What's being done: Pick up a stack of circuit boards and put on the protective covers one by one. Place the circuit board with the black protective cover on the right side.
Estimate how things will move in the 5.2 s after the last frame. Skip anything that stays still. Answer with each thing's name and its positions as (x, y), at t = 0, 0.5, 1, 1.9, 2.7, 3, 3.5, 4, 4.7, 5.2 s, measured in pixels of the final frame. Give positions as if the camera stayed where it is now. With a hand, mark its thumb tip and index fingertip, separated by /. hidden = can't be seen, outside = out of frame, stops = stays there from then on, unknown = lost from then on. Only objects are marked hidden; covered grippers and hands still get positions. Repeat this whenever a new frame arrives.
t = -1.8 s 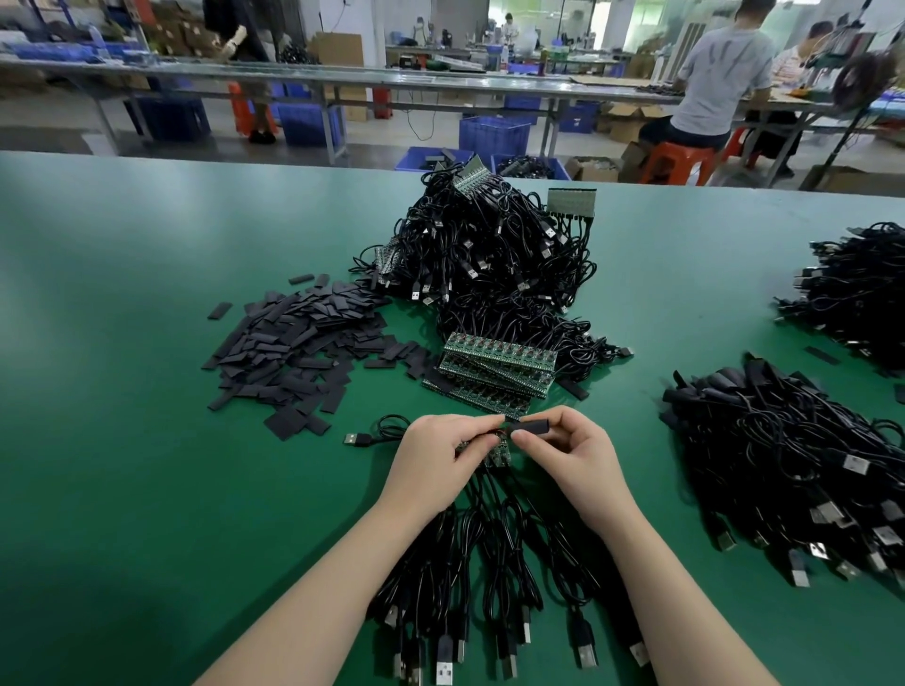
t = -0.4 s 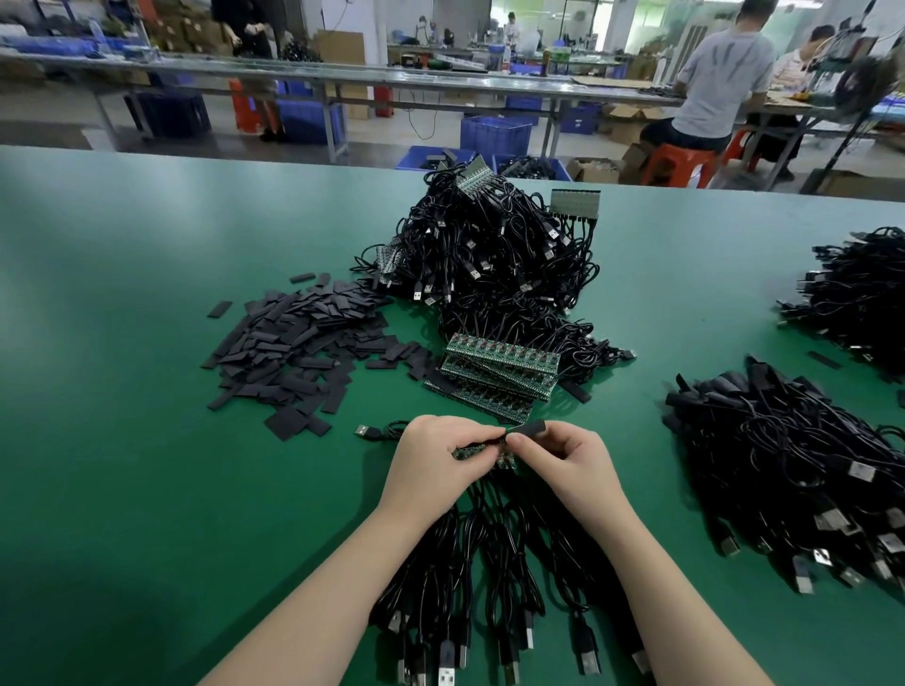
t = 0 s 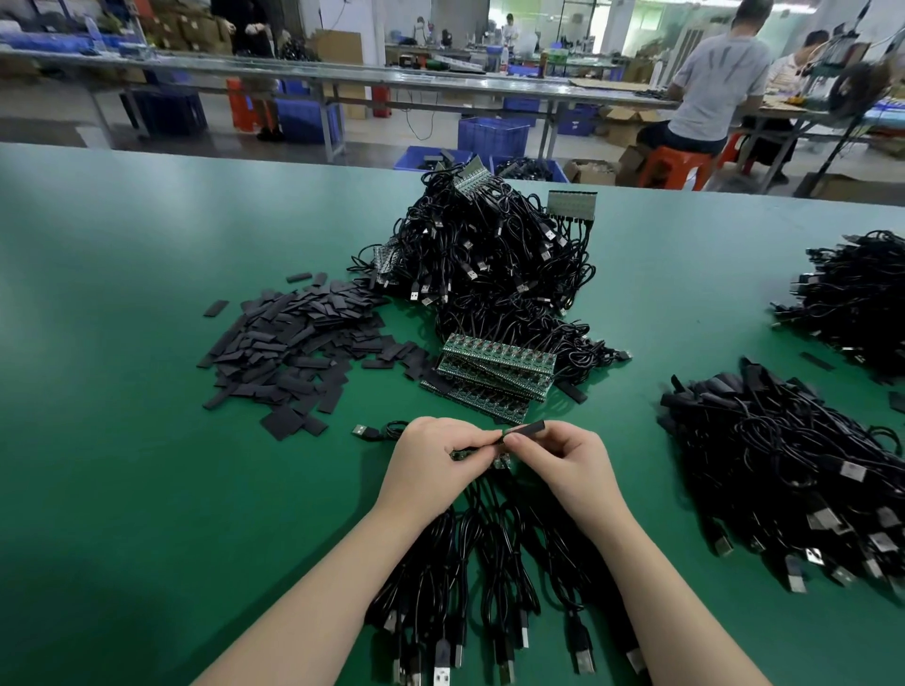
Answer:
black USB cable with small circuit board: (464, 450) (463, 446) (458, 445) (467, 442) hidden hidden (674, 456) (674, 456) (671, 435) (687, 464)
flat black protective sleeve: (526, 430) (514, 425) (504, 422) (541, 415) hidden hidden (649, 394) stops
left hand: (496, 445)/(503, 430) (493, 442)/(501, 420) (492, 443)/(491, 420) (490, 443)/(508, 417) (471, 420)/(470, 387) (504, 441)/(491, 423) (488, 442)/(491, 429) (486, 434)/(490, 431) stops
right hand: (505, 439)/(505, 442) (507, 436)/(510, 416) (515, 431)/(513, 406) (500, 442)/(496, 441) (821, 354)/(824, 369) (785, 382)/(813, 392) (491, 439)/(495, 456) (577, 436)/(590, 422) (628, 446)/(645, 435) (491, 432)/(499, 448)

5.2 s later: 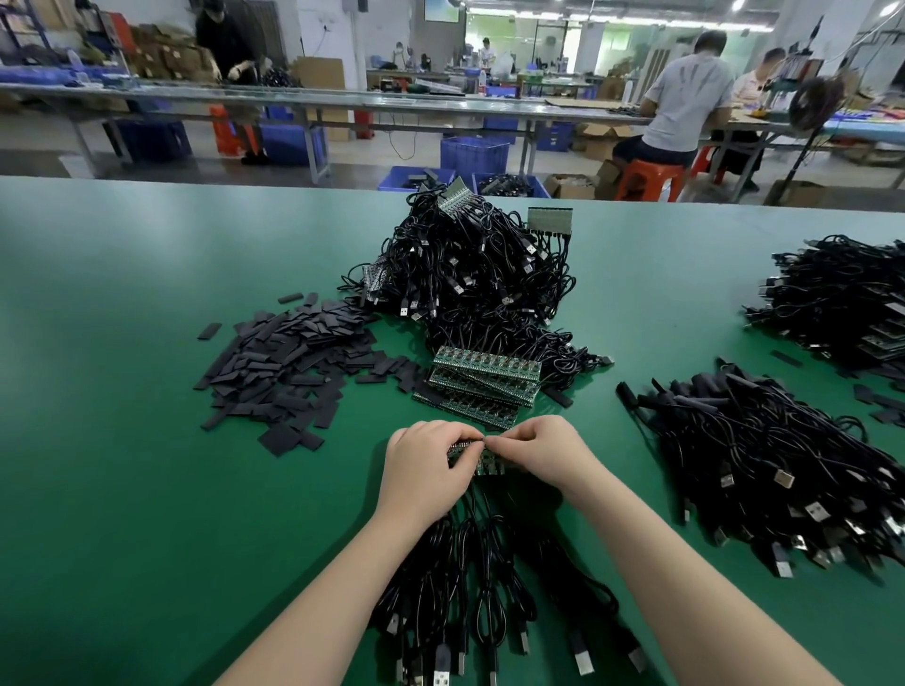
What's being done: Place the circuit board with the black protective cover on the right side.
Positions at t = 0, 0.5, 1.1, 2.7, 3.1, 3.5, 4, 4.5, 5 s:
left hand: (480, 438)/(483, 433) (461, 444)/(482, 433) (460, 453)/(482, 444) (449, 460)/(485, 455) (485, 444)/(492, 439) (494, 440)/(493, 435) (494, 446)/(494, 432) (499, 446)/(497, 440) (499, 445)/(502, 439)
right hand: (483, 437)/(492, 453) (482, 453)/(499, 459) (493, 462)/(506, 456) (492, 463)/(504, 457) (485, 442)/(496, 449) (492, 434)/(494, 439) (498, 441)/(505, 446) (499, 444)/(504, 447) (510, 443)/(512, 451)

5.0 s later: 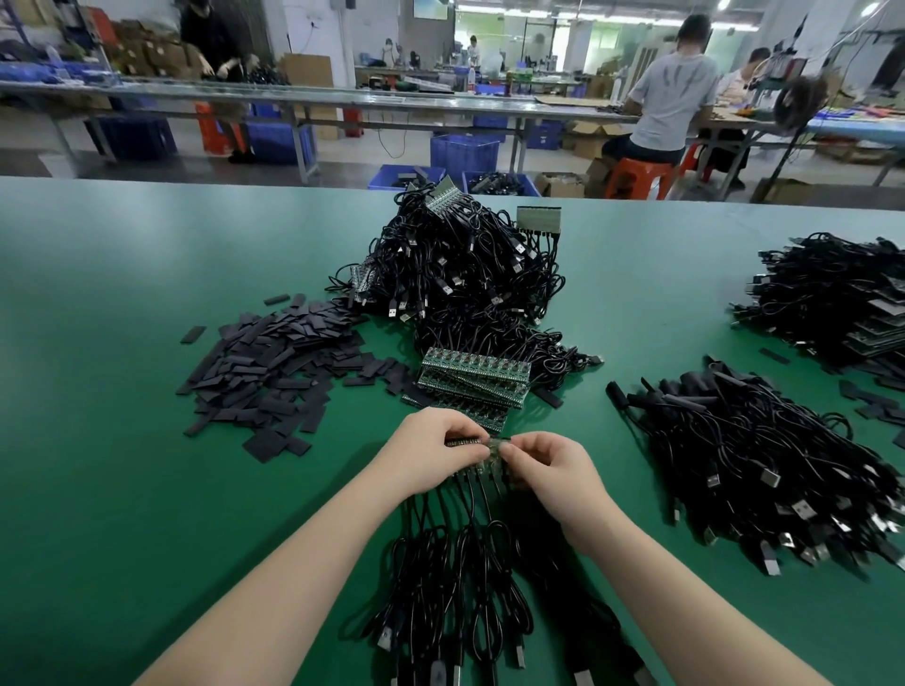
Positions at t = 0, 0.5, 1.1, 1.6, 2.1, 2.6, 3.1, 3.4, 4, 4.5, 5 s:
black USB cable with small circuit board: (580, 594) (558, 558) (552, 568) (547, 544) (543, 539) (591, 349) (423, 447) (432, 460) (422, 441) (376, 460) (366, 483)
black USB cable with small circuit board: (549, 576) (538, 548) (528, 545) (522, 526) (521, 522) (549, 510) (524, 561) stops
flat black protective sleeve: hidden hidden hidden hidden hidden hidden hidden hidden (319, 357) (432, 377) (480, 422)
left hand: (488, 448)/(491, 442) (498, 426)/(501, 420) (494, 437)/(495, 426) (488, 425)/(485, 418) (486, 418)/(489, 425) (483, 440)/(474, 411) (306, 410)/(315, 391) (327, 406)/(311, 398) (319, 359)/(316, 351) (434, 355)/(441, 374) (476, 418)/(480, 409)
right hand: (500, 445)/(502, 453) (509, 422)/(512, 420) (493, 430)/(505, 438) (494, 417)/(499, 426) (496, 406)/(500, 417) (574, 307)/(583, 317) (508, 407)/(513, 416) (512, 475)/(524, 489) (475, 391)/(464, 385) (448, 403)/(436, 395) (476, 434)/(474, 417)

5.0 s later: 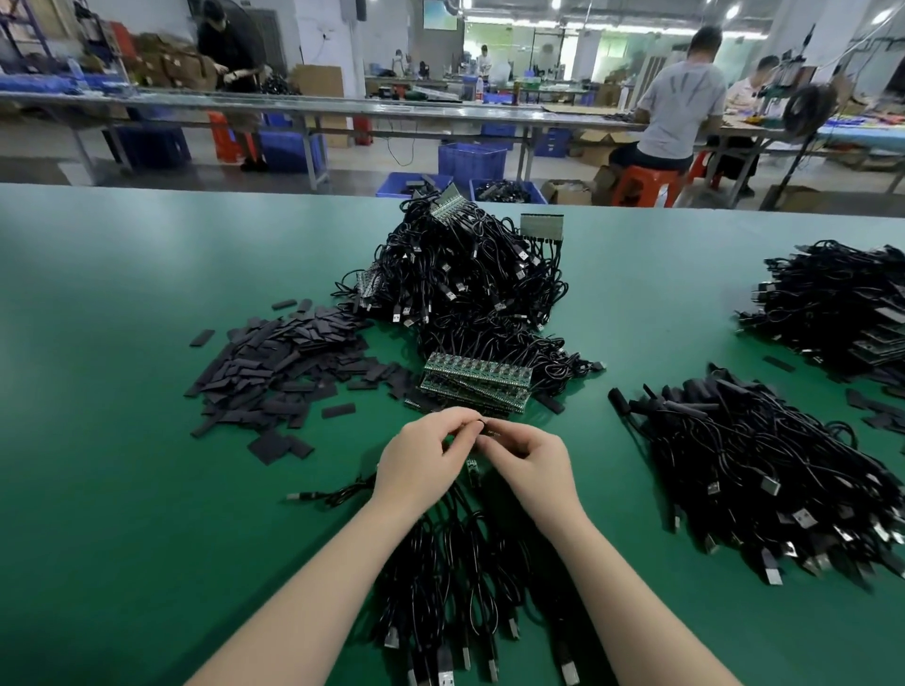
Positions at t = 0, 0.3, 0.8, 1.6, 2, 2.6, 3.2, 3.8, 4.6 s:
flat black protective sleeve: (481, 426) (481, 429) (494, 428) (509, 422) stops
left hand: (477, 422)/(481, 413) (487, 437)/(480, 407) (488, 446)/(489, 414) (487, 476)/(487, 438) (478, 473)/(489, 445) (472, 447)/(477, 423) (478, 451)/(489, 432) (476, 450)/(487, 433) (483, 441)/(489, 408)
right hand: (477, 438)/(475, 420) (484, 437)/(484, 439) (497, 431)/(497, 430) (502, 430)/(509, 423) (502, 431)/(506, 426) stops

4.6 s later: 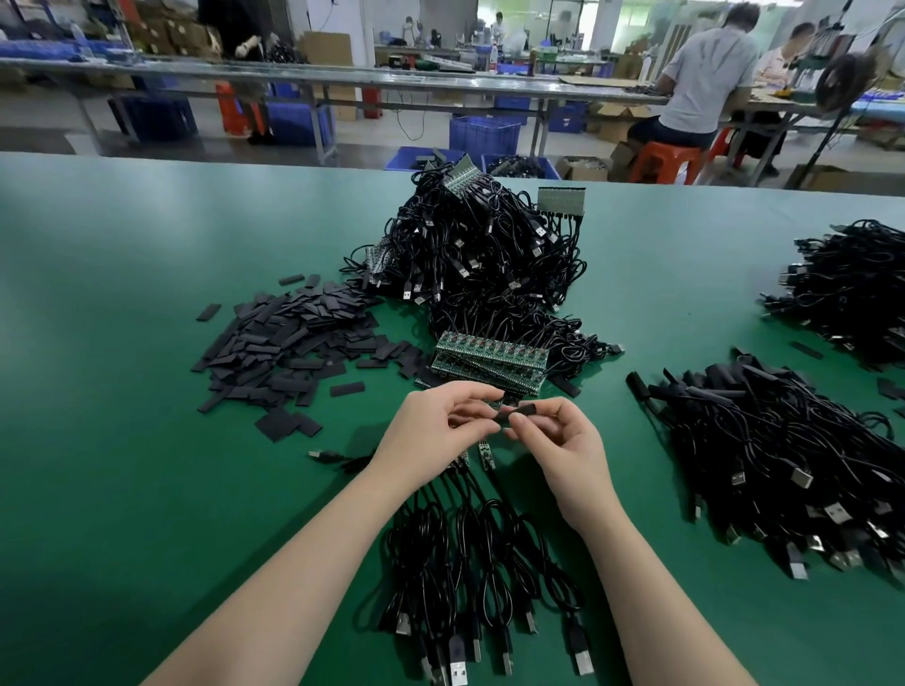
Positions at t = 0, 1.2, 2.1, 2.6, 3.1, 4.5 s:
black USB cable with small circuit board: (366, 464) (458, 434) (461, 437) (457, 436) (456, 436) (743, 309)
flat black protective sleeve: (520, 412) (517, 416) (517, 418) (507, 413) (499, 412) (753, 224)
left hand: (496, 425)/(503, 391) (482, 430)/(492, 416) (483, 431)/(491, 422) (481, 426)/(488, 408) (484, 427)/(485, 405) (466, 406)/(464, 370)
right hand: (511, 419)/(517, 414) (495, 423)/(497, 420) (494, 425)/(493, 429) (497, 418)/(500, 400) (507, 422)/(509, 389) (736, 307)/(722, 313)

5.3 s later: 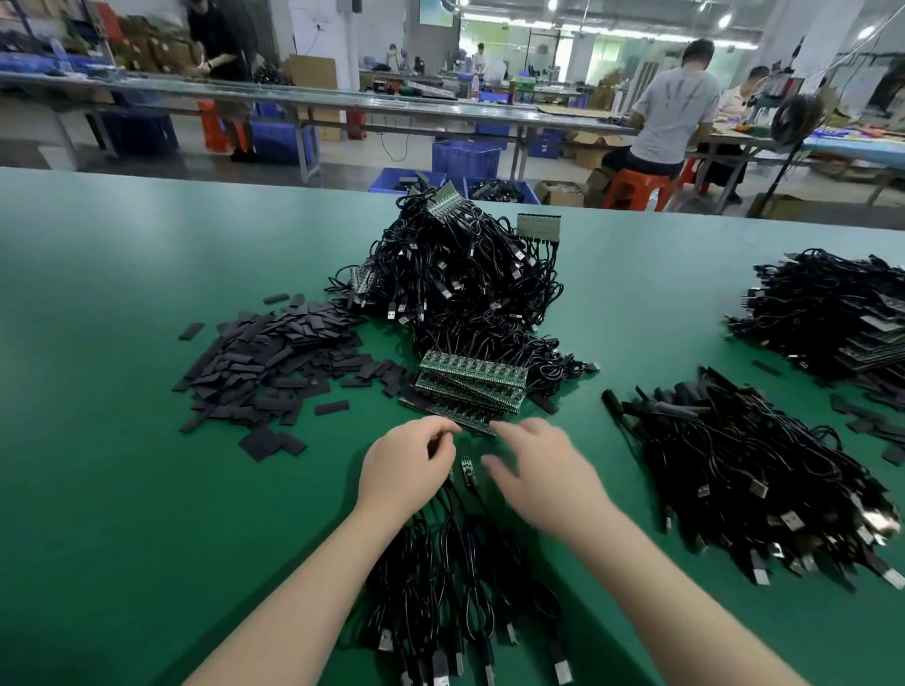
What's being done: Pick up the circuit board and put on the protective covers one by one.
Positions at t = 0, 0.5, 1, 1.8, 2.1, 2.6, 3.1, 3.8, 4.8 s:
black USB cable with small circuit board: (516, 563) (528, 577) (549, 580) (379, 459) (343, 464) (348, 464) (366, 465) stops
flat black protective sleeve: (331, 407) (331, 407) (335, 406) (313, 337) (461, 420) (464, 421) hidden hidden hidden
left hand: (447, 434)/(461, 429) (413, 389)/(426, 380) (335, 408)/(340, 408) (315, 341)/(307, 332) (457, 423)/(472, 410) (452, 428)/(462, 406) (332, 380)/(347, 353) (327, 371)/(329, 358) (345, 362)/(361, 364)
right hand: (484, 451)/(492, 418) (456, 463)/(465, 450) (513, 471)/(484, 464) (474, 421)/(478, 403) (460, 460)/(467, 440) (471, 453)/(470, 429) (466, 459)/(459, 452) stops

